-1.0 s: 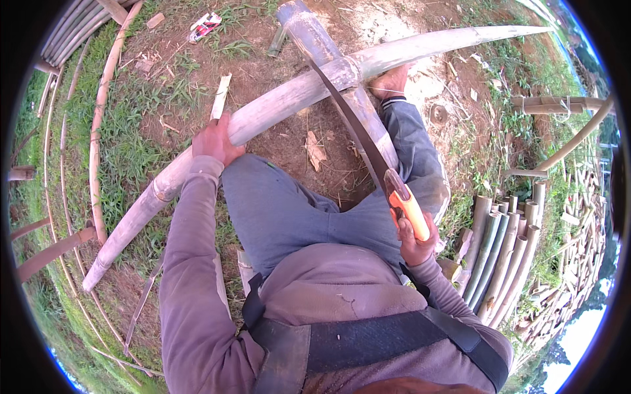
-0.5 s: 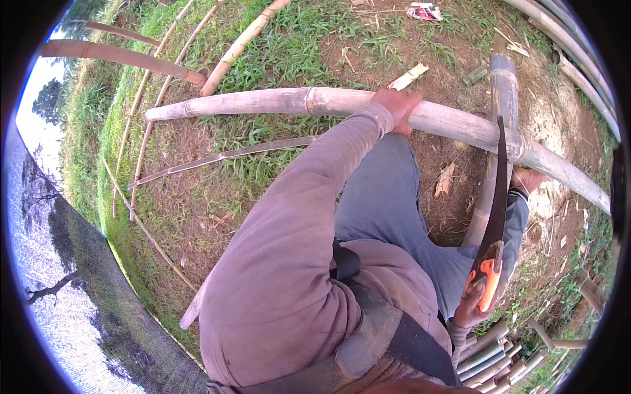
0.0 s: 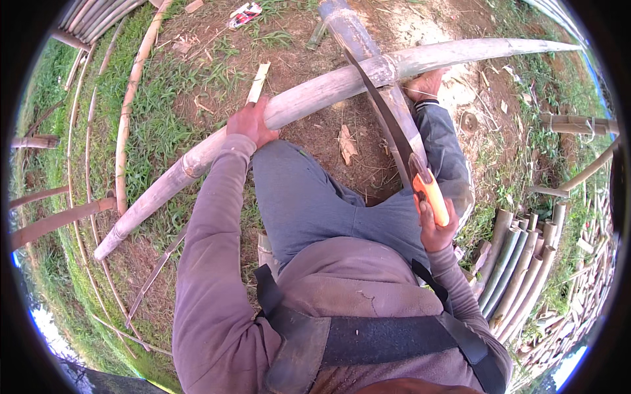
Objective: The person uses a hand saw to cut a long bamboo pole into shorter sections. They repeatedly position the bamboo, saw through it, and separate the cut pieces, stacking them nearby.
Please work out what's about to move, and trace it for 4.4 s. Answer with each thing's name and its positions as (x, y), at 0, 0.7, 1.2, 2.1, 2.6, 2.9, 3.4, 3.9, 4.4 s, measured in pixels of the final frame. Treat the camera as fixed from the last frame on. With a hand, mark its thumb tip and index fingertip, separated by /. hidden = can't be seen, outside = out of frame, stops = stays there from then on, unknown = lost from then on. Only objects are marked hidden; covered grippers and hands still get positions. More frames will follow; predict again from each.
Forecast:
hand saw with orange handle: (402, 146) (389, 125) (397, 139) (395, 140) (387, 123) (368, 67) (372, 76) (377, 93) (383, 110)
long bamboo pole: (335, 86) (353, 83) (349, 82) (347, 82) (347, 80) (357, 81) stops
right hand: (419, 195)/(424, 191) (407, 168)/(415, 166) (414, 182)/(421, 176) (411, 190)/(417, 185) (410, 179)/(417, 174) (388, 116)/(398, 118) (388, 117)/(399, 115) (395, 131)/(402, 130) (397, 148)/(405, 144)

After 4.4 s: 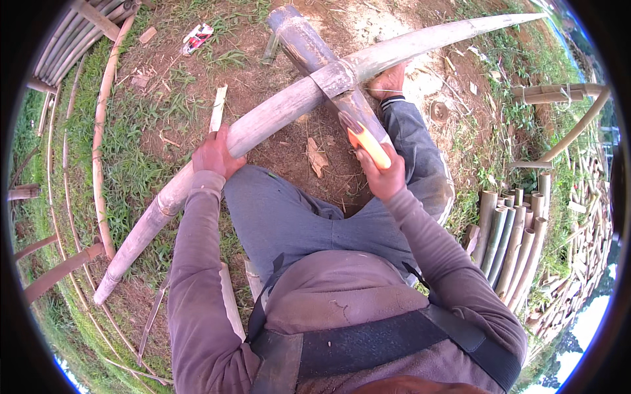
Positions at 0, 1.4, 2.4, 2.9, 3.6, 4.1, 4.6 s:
hand saw with orange handle: (340, 114) (372, 172) (367, 159) (339, 125) (299, 170) stops
long bamboo pole: (301, 96) (291, 98) (307, 91) (404, 66) stops
shorter bamboo section: hidden hidden hidden (206, 176) (228, 254) (228, 256) (244, 346)
left hand: (238, 156)/(225, 123) (234, 160)/(219, 128) (232, 161)/(218, 128) (236, 176)/(219, 142) (167, 282)/(171, 275) (183, 315)/(182, 293) outside/(258, 388)
right hand: (358, 153)/(366, 147) (391, 211)/(397, 205) (376, 203)/(384, 195) (351, 181)/(364, 158) (451, 137)/(440, 133) (405, 60)/(398, 58) (199, 242)/(206, 231)

